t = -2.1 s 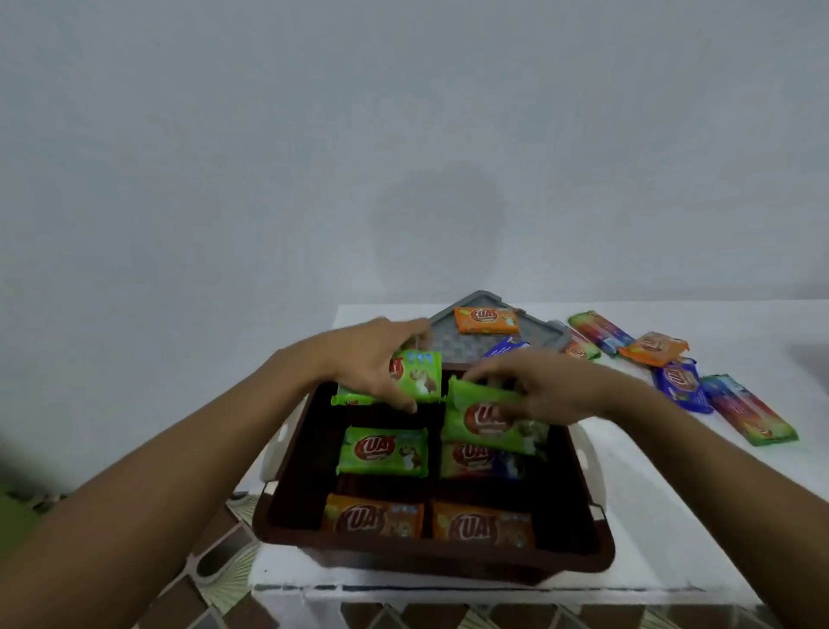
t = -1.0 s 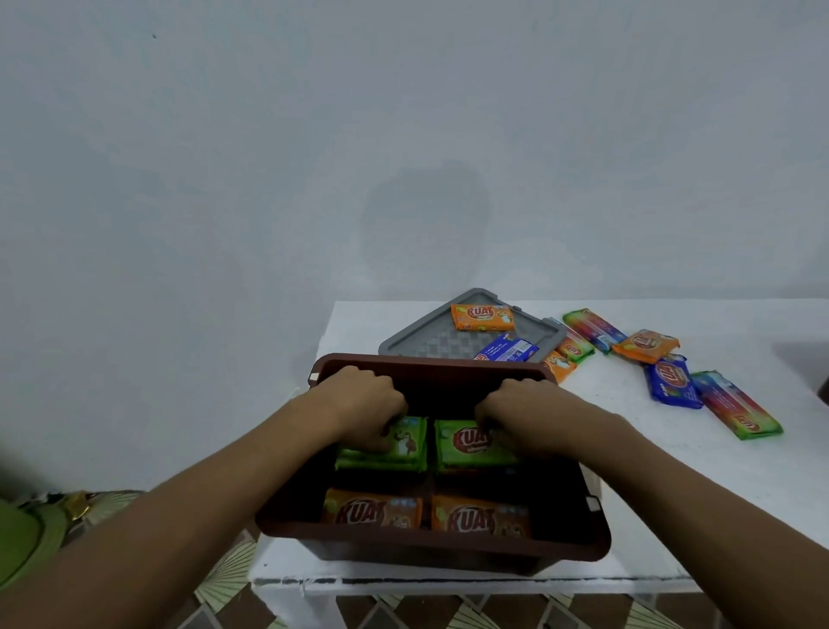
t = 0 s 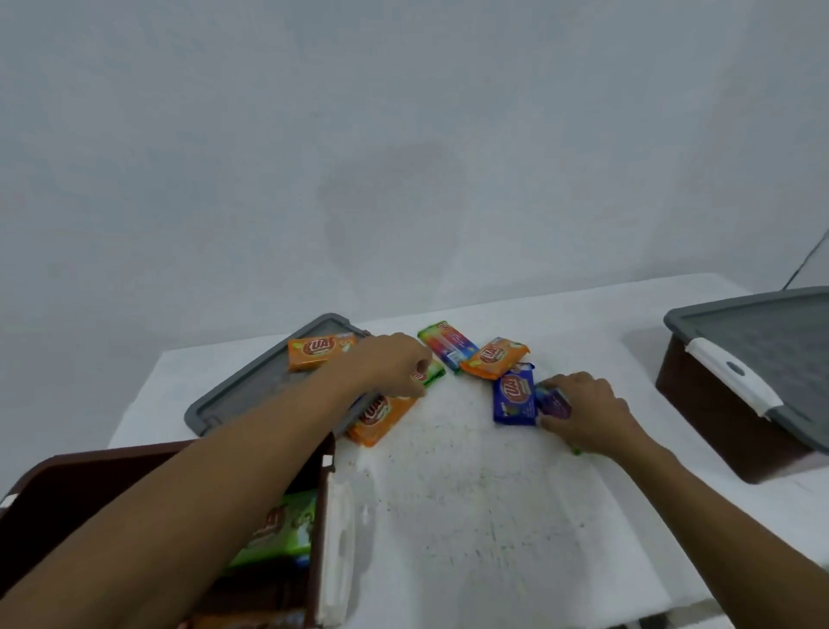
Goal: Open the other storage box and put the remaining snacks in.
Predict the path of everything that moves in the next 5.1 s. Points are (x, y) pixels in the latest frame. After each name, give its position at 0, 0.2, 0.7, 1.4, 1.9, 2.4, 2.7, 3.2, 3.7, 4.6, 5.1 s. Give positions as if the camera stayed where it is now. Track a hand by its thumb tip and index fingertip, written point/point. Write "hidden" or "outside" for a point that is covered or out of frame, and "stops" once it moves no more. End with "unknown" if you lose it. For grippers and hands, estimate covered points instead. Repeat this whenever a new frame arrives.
blue snack packet: (334, 398) (334, 398) (334, 389) (222, 383) (116, 589) outside outside stops
blue snack packet: (514, 394) (514, 394) (511, 405) (397, 394) (226, 570) outside outside stops
orange snack packet: (321, 349) (321, 349) (321, 349) (321, 349) (321, 349) (321, 349) (321, 349) (321, 349) (337, 352) (240, 364) (162, 487)
orange snack packet: (494, 358) (494, 358) (494, 358) (494, 358) (494, 358) (494, 358) (494, 358) (494, 358) (495, 382) (355, 373) (236, 505)
left hand: (422, 389)/(413, 375) (406, 394)/(391, 368) (354, 395)/(334, 382) (236, 366)/(241, 361) (117, 592)/(151, 557) outside/(161, 609) (144, 584)/(157, 590) (302, 378)/(306, 375) (334, 370)/(337, 339) (251, 385)/(241, 352) (146, 541)/(167, 454)
right hand: (534, 418)/(543, 385) (513, 411)/(526, 376) (490, 421)/(517, 343) (395, 380)/(408, 350) (233, 539)/(216, 535) (260, 613)/(231, 598) (270, 517)/(258, 534) (467, 423)/(458, 403) (503, 400)/(482, 358) (330, 404)/(333, 359) (198, 558)/(195, 464)

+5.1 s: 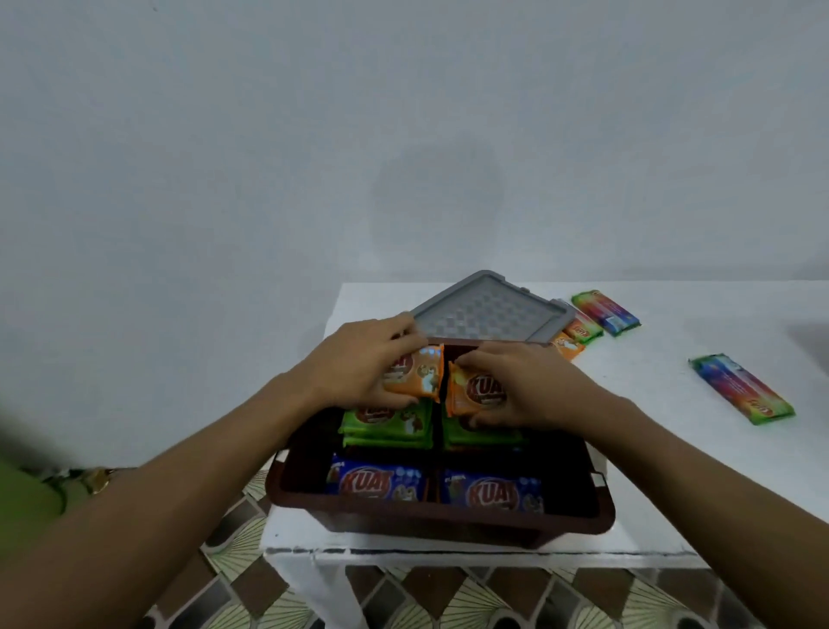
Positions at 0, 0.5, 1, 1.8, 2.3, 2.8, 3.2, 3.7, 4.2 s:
orange snack packet: (405, 371) (395, 410) (395, 412) (389, 404) stops
orange snack packet: (483, 388) (476, 412) stops
rainbow snack packet: (605, 311) (605, 311) (605, 311) (605, 311) (605, 311) (630, 342) (635, 367) (644, 376) (652, 395)
rainbow snack packet: (741, 388) (741, 388) (741, 388) (741, 388) (750, 389) (752, 401) (752, 405) (754, 405) (756, 412)
left hand: (418, 400)/(428, 342) (410, 433)/(419, 381) (394, 437)/(420, 379) (585, 348)/(570, 341) (658, 367)/(634, 325) (682, 367)/(647, 338) (626, 346)/(625, 335) (676, 383)/(653, 353) (685, 378)/(641, 374)
right hand: (465, 417)/(451, 352) (475, 433)/(457, 379) (483, 433)/(495, 394) (684, 404)/(673, 376) (746, 421)/(751, 380) (774, 407)/(758, 399) (768, 411)/(760, 404) (773, 412)/(748, 383) (764, 436)/(750, 403)

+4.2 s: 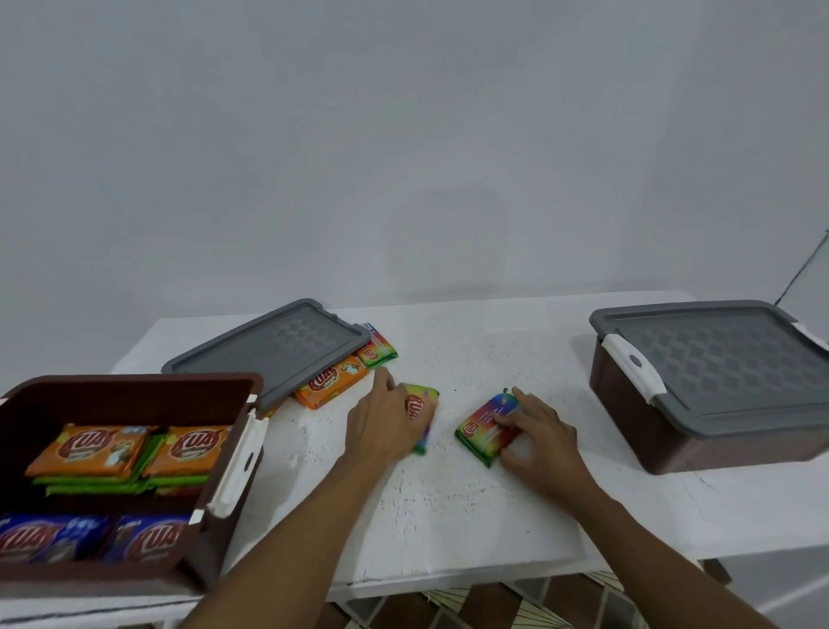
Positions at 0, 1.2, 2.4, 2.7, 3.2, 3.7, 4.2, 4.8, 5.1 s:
rainbow snack packet: (414, 415) (322, 344) (106, 451) (106, 456) (20, 528) (29, 533) stops
rainbow snack packet: (491, 425) (422, 396) (177, 449) (180, 452) (151, 524) (172, 528) stops
gray box lid: (269, 351) (269, 351) (269, 351) (269, 351) (269, 351) (269, 351) (269, 351) (397, 348) (405, 345)
left hand: (427, 396)/(402, 395) (326, 371)/(329, 325) (85, 467)/(132, 410) (88, 478)/(135, 412) (30, 534)/(75, 510) (47, 494)/(83, 474) (175, 338)/(182, 343) (268, 319)/(271, 319) (286, 340)/(294, 335)
right hand: (498, 449)/(493, 416) (390, 374)/(409, 367) (159, 467)/(140, 404) (167, 473)/(139, 408) (111, 518)/(112, 502) (141, 477)/(131, 470) (317, 370)/(299, 362) (403, 388)/(427, 372) (363, 368)/(366, 339)

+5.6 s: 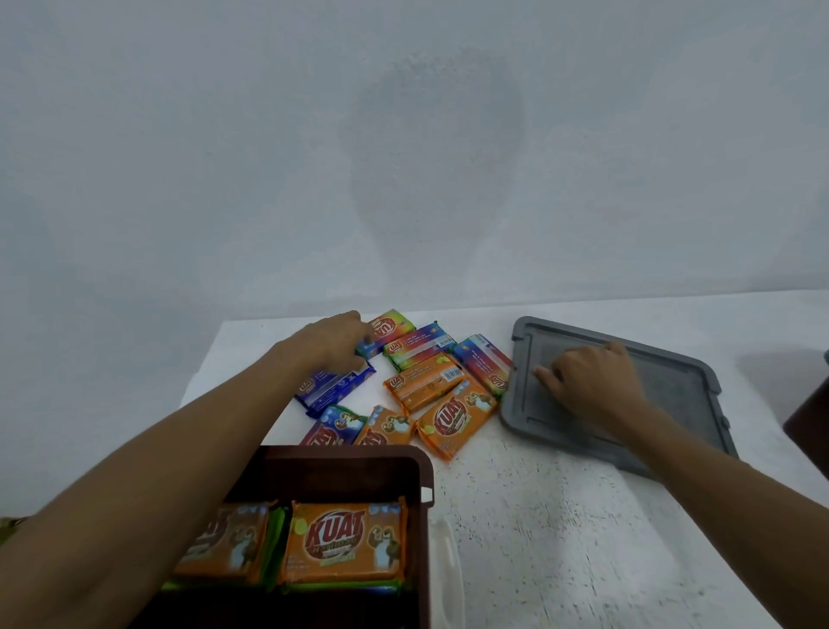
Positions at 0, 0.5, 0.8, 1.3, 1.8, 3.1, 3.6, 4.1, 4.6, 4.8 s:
gray box lid: (617, 394) (633, 411) stops
rainbow snack packet: (383, 332) (387, 326) (379, 315) (319, 305) (130, 450) (189, 551) stops
rainbow snack packet: (486, 363) (473, 356) (491, 340) (452, 335) (325, 499) (331, 533) (342, 544) stops
orange snack packet: (425, 381) (425, 381) (425, 381) (425, 381) (425, 381) (425, 381) (425, 381) (425, 381) (432, 380) (426, 361)
orange snack packet: (455, 418) (455, 418) (455, 418) (455, 418) (455, 418) (455, 418) (455, 418) (455, 418) (463, 430) (480, 412)
left hand: (365, 361)/(372, 337) (384, 355)/(379, 323) (375, 350)/(369, 298) (337, 287)/(328, 280) (182, 390)/(190, 342) (196, 580)/(231, 499) (265, 415)/(259, 421) (397, 365)/(407, 365) (427, 416)/(435, 363) (427, 372)/(434, 347)
right hand: (534, 364)/(573, 390) (467, 376)/(480, 336) (490, 325)/(486, 326) (440, 327)/(435, 304) (323, 461)/(323, 454) (318, 568)/(327, 511) (392, 409)/(404, 425) (470, 439)/(445, 388) (480, 448)/(465, 398) (501, 433)/(479, 379)

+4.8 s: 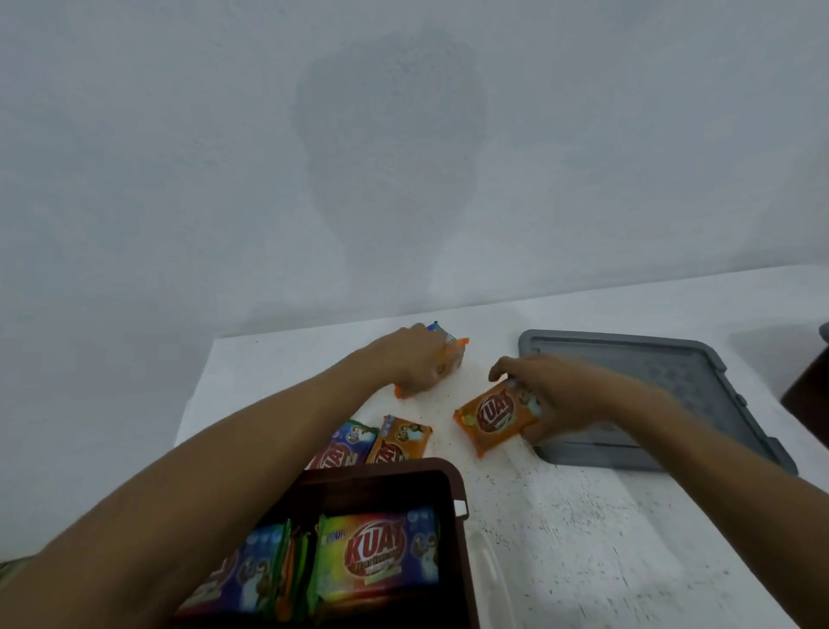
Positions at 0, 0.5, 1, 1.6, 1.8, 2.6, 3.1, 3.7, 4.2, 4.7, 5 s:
orange snack packet: (434, 364) (349, 337) outside outside outside outside stops
orange snack packet: (499, 414) (479, 391) outside outside outside outside stops
blue snack packet: (338, 396) (338, 396) (338, 396) (338, 396) (338, 396) (338, 396) (338, 396) (338, 380) (322, 370) (270, 361) (233, 436)
orange snack packet: (398, 444) (398, 444) (398, 444) (398, 444) (398, 444) (398, 444) (415, 429) (452, 405) (450, 406) (451, 367) (412, 430)
left hand: (437, 376)/(441, 350) (388, 345)/(372, 297) outside outside outside (305, 429)/(314, 424) (346, 417)/(359, 369) (326, 398)/(335, 362) (316, 353)/(315, 352) (293, 402)/(265, 332) (251, 508)/(244, 391)
right hand: (520, 433)/(491, 379) (487, 424)/(481, 373) outside/(355, 628) outside outside (441, 418)/(412, 429) (447, 402)/(424, 400) (426, 374)/(403, 335) (436, 421)/(421, 383) (424, 403)/(438, 343) (374, 504)/(383, 406)

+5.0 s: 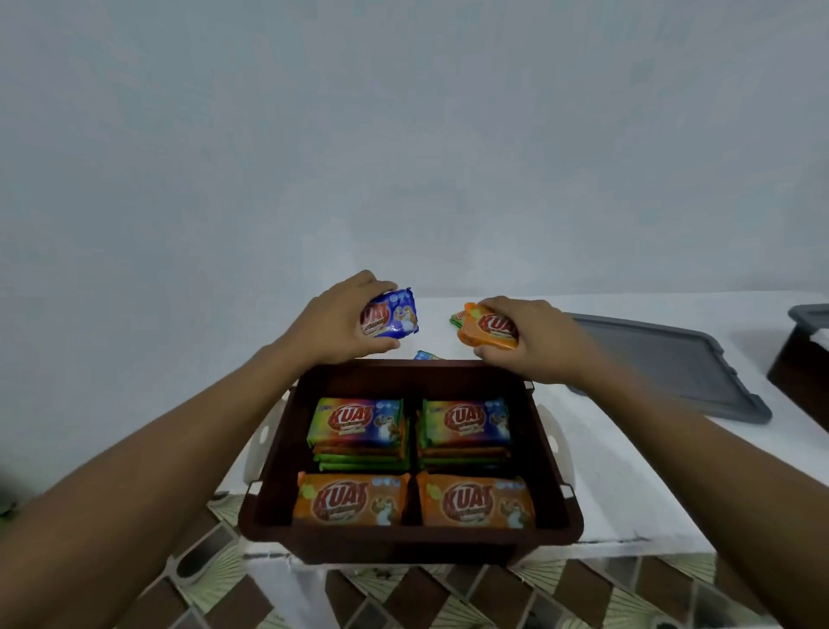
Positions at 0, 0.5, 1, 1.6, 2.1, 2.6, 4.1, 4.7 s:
blue snack packet: (383, 315) (373, 388) (374, 413) (366, 422) (368, 417) (350, 413) stops
orange snack packet: (492, 326) (462, 384) (458, 414) (457, 412) (457, 413) (464, 410) stops
rainbow snack packet: (426, 355) (426, 355) (426, 355) (426, 355) (426, 355) (426, 355) (395, 337) (375, 302)
rainbow snack packet: (478, 318) (478, 318) (478, 318) (478, 318) (478, 318) (478, 318) (495, 296) (479, 275)
left hand: (402, 343)/(395, 286) (393, 421)/(390, 361) (384, 445)/(383, 395) (381, 447)/(398, 397) (393, 445)/(391, 388) (412, 320)/(405, 307) (401, 351)/(404, 320) (399, 289)/(386, 278)
right hand: (475, 348)/(478, 302) (454, 424)/(446, 360) (450, 446)/(443, 397) (450, 439)/(441, 399) (446, 446)/(459, 410) (495, 332)/(496, 335) (504, 313)/(501, 282) (497, 283)/(499, 235)

